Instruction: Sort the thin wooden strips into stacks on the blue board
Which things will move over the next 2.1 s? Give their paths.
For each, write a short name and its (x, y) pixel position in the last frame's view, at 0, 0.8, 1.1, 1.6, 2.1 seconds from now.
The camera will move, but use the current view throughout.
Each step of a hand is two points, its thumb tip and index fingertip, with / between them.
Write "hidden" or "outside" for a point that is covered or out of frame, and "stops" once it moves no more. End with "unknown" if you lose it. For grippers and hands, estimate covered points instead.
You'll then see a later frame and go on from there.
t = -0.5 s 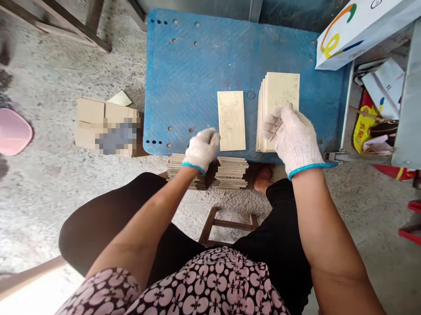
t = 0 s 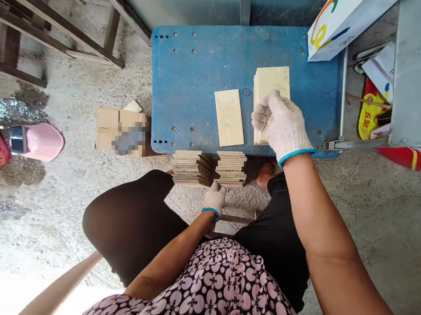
tan thin wooden strip: hidden (230, 184) (230, 188) (230, 193) (224, 197)
left hand: (224, 190)/(224, 191) (228, 180)/(222, 185) (229, 186)/(223, 186) (230, 203)/(229, 196) (216, 198)/(211, 200)
right hand: (270, 86)/(267, 102) (277, 86)/(271, 107) (272, 91)/(267, 109) (273, 95)/(271, 109) (240, 134)/(243, 141)

